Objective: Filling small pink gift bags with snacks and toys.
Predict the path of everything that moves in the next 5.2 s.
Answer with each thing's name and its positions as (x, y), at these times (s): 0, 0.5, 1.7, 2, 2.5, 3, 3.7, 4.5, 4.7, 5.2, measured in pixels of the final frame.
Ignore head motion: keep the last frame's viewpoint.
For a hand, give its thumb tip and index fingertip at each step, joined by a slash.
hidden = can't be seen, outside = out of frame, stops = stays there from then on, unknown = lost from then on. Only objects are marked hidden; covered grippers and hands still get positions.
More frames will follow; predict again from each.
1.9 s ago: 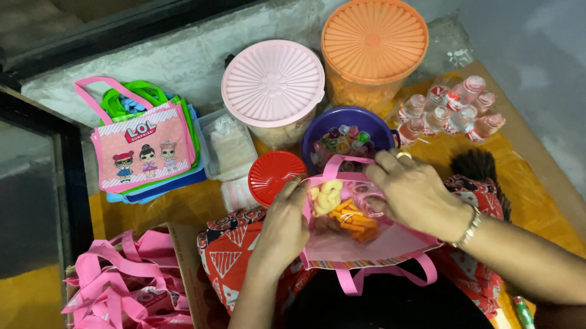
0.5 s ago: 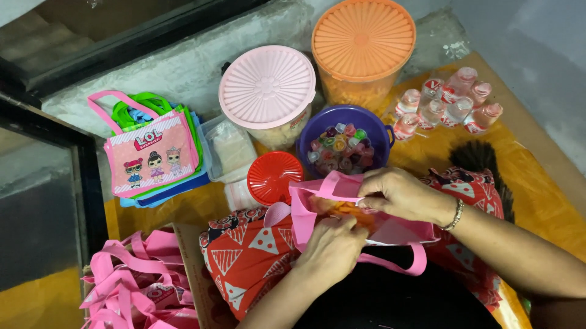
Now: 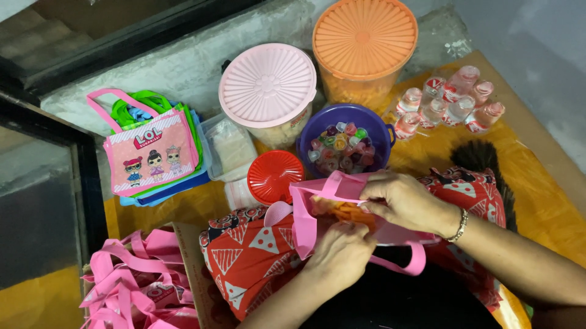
pink LOL gift bag with snacks: (353, 216) (356, 203) (353, 199) (355, 200) (358, 203) (359, 204) (361, 202) stops
left hand: (358, 249)/(367, 241) (353, 222)/(356, 228) (355, 210)/(353, 220) (357, 212)/(357, 205) (360, 215)/(358, 212) (359, 215)/(353, 214) (359, 212)/(354, 207) (364, 219)/(365, 211) (362, 214)/(360, 207) (358, 208)/(352, 212)
right hand: (362, 207)/(364, 205) (365, 219)/(364, 219) (361, 212)/(360, 212) (366, 214)/(379, 222) (363, 222)/(377, 228) (367, 219)/(377, 220) (370, 210)/(378, 214) (373, 213)/(383, 210) (372, 208)/(383, 210) (368, 208)/(376, 209)

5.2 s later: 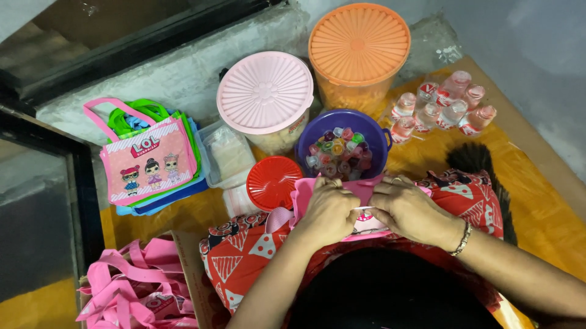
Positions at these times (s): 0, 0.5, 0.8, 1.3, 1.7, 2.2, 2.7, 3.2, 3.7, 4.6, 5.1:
pink LOL gift bag with snacks: (363, 207) (362, 208) (362, 209) (360, 212) (356, 210) (365, 211) (365, 212) (363, 219) (358, 215) (371, 210) (378, 208)
left hand: (357, 213)/(351, 217) (356, 218)/(351, 218) (357, 220)/(354, 224) (352, 224)/(350, 230) (349, 213)/(345, 225) (318, 196)/(310, 175) (323, 205)/(320, 170) (328, 254)/(312, 215) (319, 236)/(328, 226) (337, 230)/(330, 218) (322, 236)/(300, 229)
right hand: (367, 212)/(375, 213) (368, 213)/(383, 217) (375, 215)/(379, 210) (360, 193)/(356, 193) (365, 225)/(359, 216) (379, 175)/(388, 174) (390, 184)/(389, 179) (353, 186)/(349, 173) (311, 193)/(328, 194) (346, 207)/(359, 215) (362, 214)/(366, 225)

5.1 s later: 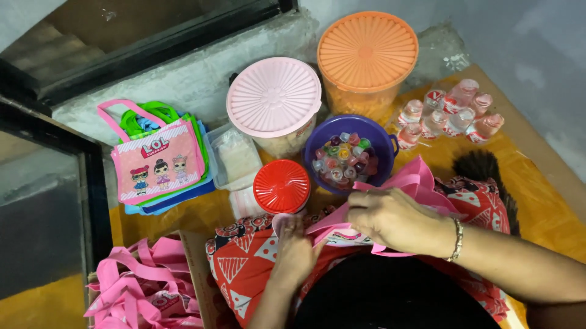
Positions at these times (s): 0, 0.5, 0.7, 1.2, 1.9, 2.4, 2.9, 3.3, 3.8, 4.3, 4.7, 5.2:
pink LOL gift bag with snacks: (385, 212) (383, 215) (377, 226) (379, 224) (388, 220) (382, 224) (379, 221) (379, 229) (373, 229) stops
left hand: (328, 239)/(306, 232) (345, 242)/(343, 227) (340, 245)/(335, 250) (353, 245)/(351, 230) (362, 232)/(378, 220) (381, 258)/(359, 254) (371, 250)/(366, 263) (362, 270)/(344, 273) (364, 266)/(345, 269) (368, 264)/(346, 269) (369, 244)/(335, 259) (356, 251)/(335, 259)
right hand: (369, 217)/(373, 228) (344, 255)/(338, 237) (379, 243)/(394, 221) (396, 262)/(424, 252) (427, 272)/(423, 263) (427, 243)/(391, 213) (403, 236)/(390, 227) (419, 262)/(408, 243) (414, 267)/(424, 257) (401, 255)/(405, 255) (386, 232)/(392, 226) (417, 235)/(395, 202)

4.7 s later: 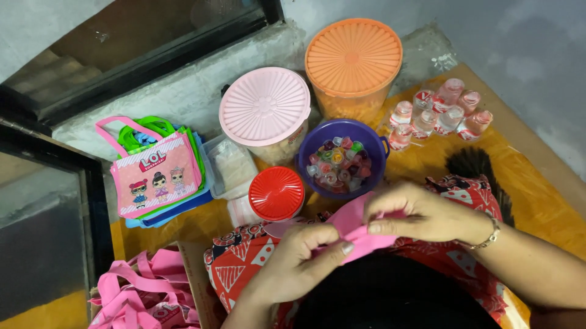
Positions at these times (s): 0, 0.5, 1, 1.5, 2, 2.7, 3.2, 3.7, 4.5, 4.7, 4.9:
pink LOL gift bag with snacks: (355, 228) (354, 231) (295, 253) (258, 280) (251, 277) (263, 274) (242, 287) (239, 302) (236, 295) stops
left hand: (351, 245)/(320, 262) (336, 252)/(317, 261) (268, 281)/(262, 284) (199, 325)/(204, 318) outside (216, 308)/(210, 318) (178, 302)/(180, 305) outside outside outside/(215, 317) outside/(211, 318)
right hand: (368, 233)/(375, 227) (402, 234)/(381, 203) (350, 261)/(334, 229) (308, 300)/(289, 264) (310, 268)/(298, 238) (328, 257)/(332, 244) (312, 313)/(320, 304) (311, 295)/(304, 289) (302, 267)/(294, 256) (294, 276)/(288, 261) (301, 270)/(293, 259)

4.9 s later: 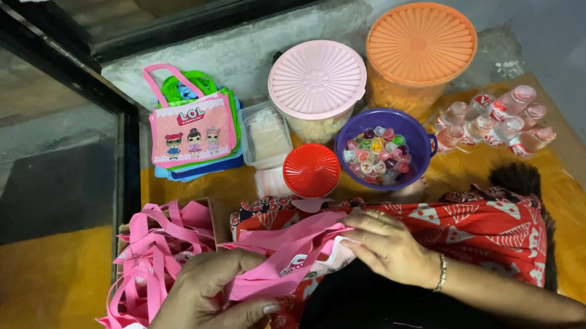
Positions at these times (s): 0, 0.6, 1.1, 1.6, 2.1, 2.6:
pink LOL gift bag with snacks: (291, 254) (303, 245) (286, 246) (289, 226) (330, 198) (334, 55)
dark feather duster with green handle: (543, 215) (543, 215) (543, 215) (542, 225) (573, 217) (573, 237)
left hand: (280, 303)/(271, 269) (253, 248)/(233, 267) (237, 220)/(228, 242) (202, 192)/(219, 187) (272, 117)/(286, 126) outside
right hand: (349, 245)/(342, 233) (361, 205)/(365, 186) (350, 195)/(346, 177) (541, 237)/(553, 236) (573, 256)/(578, 256) (572, 217)/(562, 221)

